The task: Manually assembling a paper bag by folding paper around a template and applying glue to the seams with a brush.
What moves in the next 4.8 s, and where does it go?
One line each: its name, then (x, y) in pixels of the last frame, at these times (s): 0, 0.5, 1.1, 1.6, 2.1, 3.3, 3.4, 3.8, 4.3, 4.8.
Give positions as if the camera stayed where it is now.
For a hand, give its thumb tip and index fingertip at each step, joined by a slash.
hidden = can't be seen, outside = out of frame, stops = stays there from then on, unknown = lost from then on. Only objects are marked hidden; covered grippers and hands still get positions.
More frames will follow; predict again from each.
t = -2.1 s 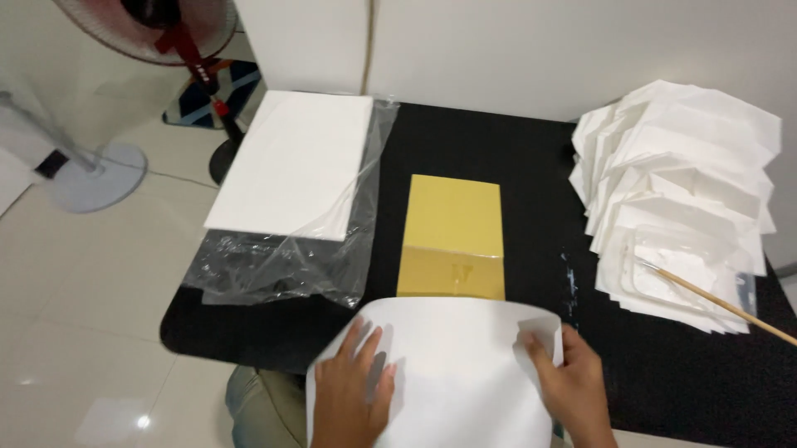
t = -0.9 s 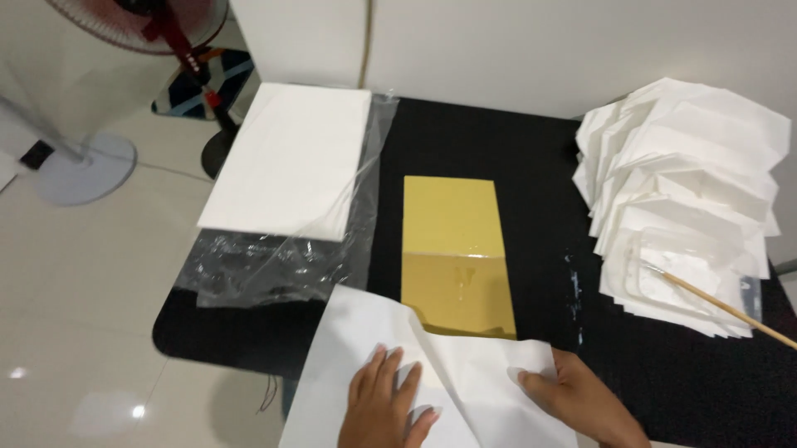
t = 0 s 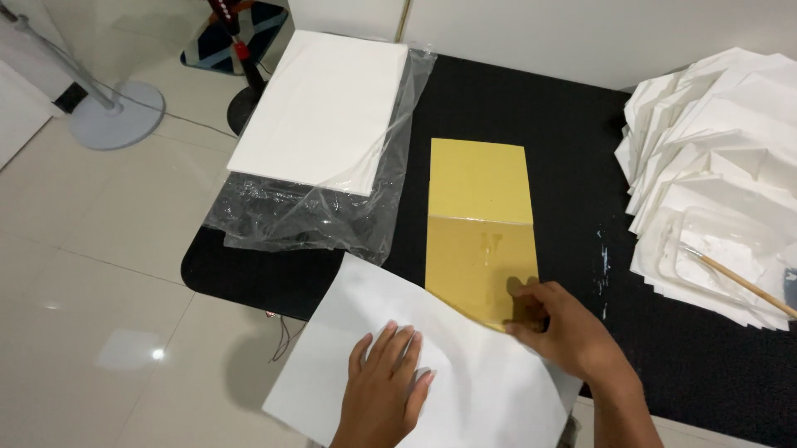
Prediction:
white paper sheet: (430, 380) (443, 393) (468, 381) (480, 356) (451, 329) (488, 322) (483, 319) (483, 315) (502, 309) (503, 315)
yellow cardboard template: (481, 230) (479, 231) (494, 225) (498, 228) (489, 241) (490, 249) (490, 246) (489, 240) stops
left hand: (428, 375)/(419, 341) (441, 376)/(437, 345) (456, 352)/(452, 323) (461, 319)/(454, 298) (419, 276)/(429, 257) (388, 322)/(361, 303) (379, 338)/(339, 324) (400, 363)/(376, 338) (443, 350)/(427, 309) (460, 364)/(455, 351)
right hand: (509, 327)/(514, 295) (505, 324)/(496, 309) (563, 288)/(554, 277) (576, 286)/(569, 281) (527, 326)/(521, 320) (505, 337)/(512, 331) (499, 342)/(513, 336) (491, 348)/(511, 331) (487, 349)/(508, 321) (488, 351)/(509, 323)

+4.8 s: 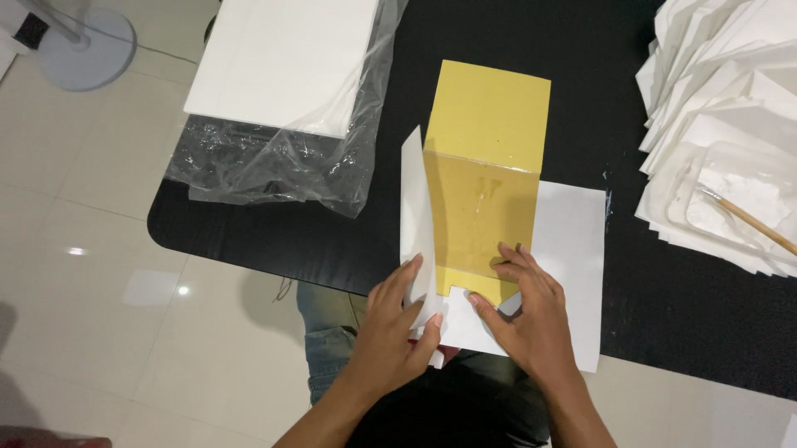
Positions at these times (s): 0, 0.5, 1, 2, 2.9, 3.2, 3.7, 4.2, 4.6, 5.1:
white paper sheet: (486, 268) (482, 264) (489, 261) (479, 258) (463, 250) (463, 246) (464, 245) (456, 230) (459, 239) (454, 242)
yellow cardboard template: (482, 183) (479, 180) (480, 181) (473, 184) (477, 176) (477, 176) (477, 176) (465, 159) (469, 179) (472, 179)
left hand: (436, 318)/(434, 303) (425, 304)/(416, 292) (415, 181)/(409, 175) (407, 170)/(428, 196) (440, 254)/(436, 203) (431, 266)/(435, 211) (431, 325)/(443, 271) (428, 313)/(424, 269) (386, 299)/(419, 261) (381, 304)/(418, 266)
right hand: (470, 302)/(494, 273) (476, 303)/(494, 274) (470, 304)/(484, 273) (487, 305)/(482, 297) (475, 308)/(480, 278) (473, 307)/(482, 267) (465, 302)/(483, 253) (472, 272)/(468, 254) (473, 299)/(474, 281) (470, 291)/(477, 274)

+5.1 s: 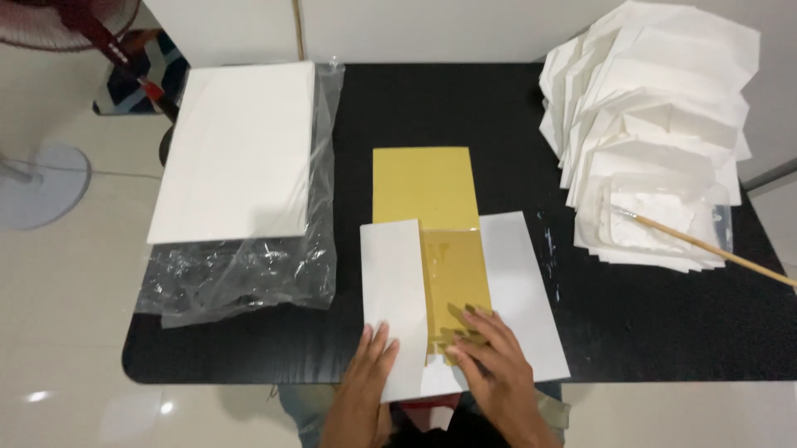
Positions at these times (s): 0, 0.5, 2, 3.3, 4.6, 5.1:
yellow cardboard template: (428, 249) (430, 246) (420, 251) (412, 249) stops
left hand: (374, 386)/(400, 340) (378, 381)/(398, 340) (398, 297)/(380, 247) (416, 302)/(394, 264) (447, 395)/(410, 334) (424, 391)/(411, 339)
right hand: (453, 353)/(455, 336) (449, 350)/(447, 335) (450, 368)/(447, 352) (452, 352)/(445, 312) (417, 304)/(408, 263) (400, 287)/(403, 240)

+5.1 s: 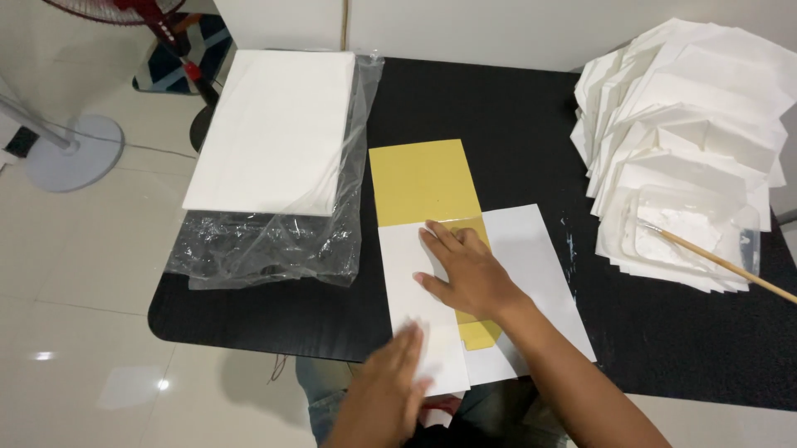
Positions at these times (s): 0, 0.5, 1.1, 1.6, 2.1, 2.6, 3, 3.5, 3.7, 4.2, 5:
white paper sheet: (451, 304) (447, 304) (446, 309) (447, 298) (449, 299) (452, 293) (448, 285) (445, 287) (449, 287) (454, 274) (450, 267)
yellow cardboard template: (432, 240) (436, 239) (435, 242) (446, 239) (451, 232) (451, 232) (451, 232) (452, 222) (454, 222) (456, 206) (453, 206)
left hand: (430, 378)/(423, 327) (437, 313)/(421, 258) (425, 308)/(419, 257) (443, 293)/(432, 246) (452, 293)/(446, 254) (427, 266)/(414, 227) (457, 265)/(426, 223) (458, 279)/(424, 228) (459, 283)/(429, 229) (458, 296)/(434, 241) (435, 262)/(424, 228)
right hand: (418, 275)/(424, 231) (506, 260)/(521, 225) (588, 278)/(528, 271) (476, 284)/(465, 255) (476, 269)/(469, 245) (469, 266)/(484, 226) (493, 191)/(514, 175) (492, 173)/(501, 187) (498, 169)/(501, 182) (500, 155)/(496, 162) (488, 203)/(501, 186)

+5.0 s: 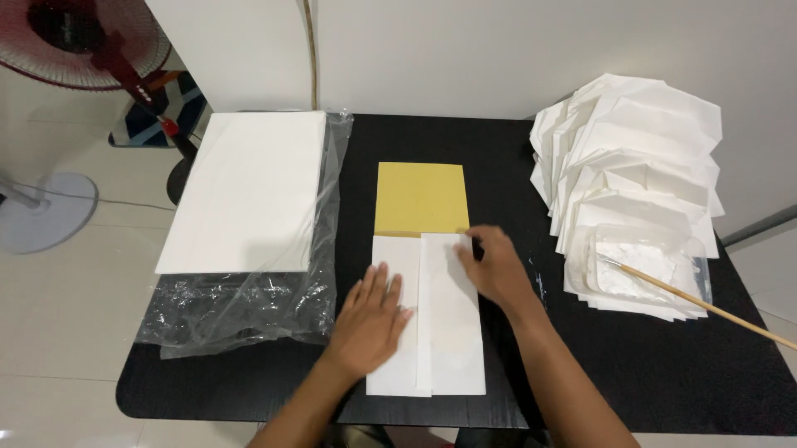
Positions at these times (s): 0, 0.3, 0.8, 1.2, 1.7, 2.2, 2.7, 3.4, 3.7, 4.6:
left hand: (410, 309)/(399, 275) (400, 287)/(387, 257) (399, 275)/(387, 245) (400, 275)/(391, 245) (405, 272)/(410, 244) (416, 276)/(416, 252) (416, 279)/(422, 252) (417, 288)/(421, 257) (420, 293)/(421, 261) (423, 285)/(423, 260)
right hand: (457, 247)/(469, 229) (445, 263)/(458, 231) (441, 275)/(457, 230) (437, 294)/(439, 257) (436, 306)/(432, 265) (428, 315)/(423, 278) (422, 389)/(418, 326) (444, 330)/(445, 289) (433, 355)/(443, 303) (376, 447)/(362, 372)

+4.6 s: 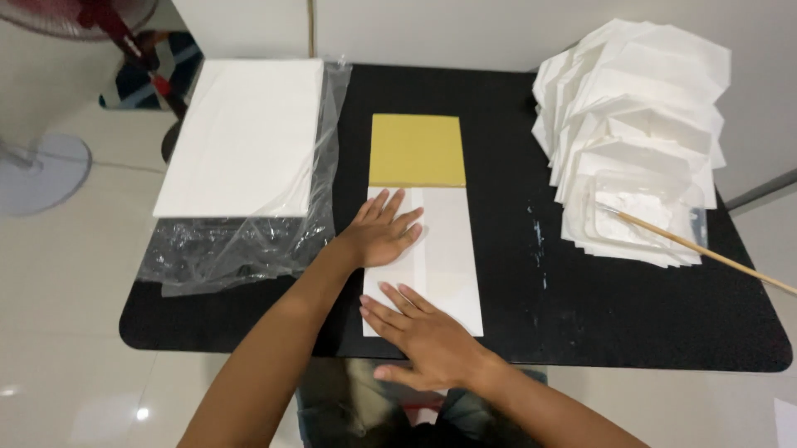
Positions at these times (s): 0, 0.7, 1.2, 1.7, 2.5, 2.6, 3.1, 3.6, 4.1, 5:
white paper sheet: (420, 259) (421, 284) (418, 289) (406, 261) (406, 261) (406, 261) (420, 278) (421, 285) (406, 280) (429, 276)
yellow cardboard template: (418, 204) (415, 223) (409, 221) (396, 220) (396, 220) (396, 220) (412, 215) (414, 219) (410, 211) (427, 209)
wooden glue brush: (697, 248) (697, 248) (697, 248) (702, 241) (775, 250) (779, 256) (757, 273) (737, 279) (731, 276) (742, 282)
left hand: (421, 229)/(421, 209) (415, 258)/(419, 232) (445, 267)/(418, 216) (439, 268)/(404, 211) (435, 272)/(411, 221) (438, 265)/(412, 216) (451, 286)/(396, 231) (465, 263)/(402, 223) (453, 262)/(413, 219) (511, 223)/(462, 182)
right hand: (373, 377)/(359, 311) (452, 312)/(456, 273) (628, 313)/(631, 307) (763, 257)/(742, 252) outside/(794, 262) outside outside/(796, 296) (778, 296)/(768, 291) (775, 296)/(759, 289) (790, 307)/(775, 299)

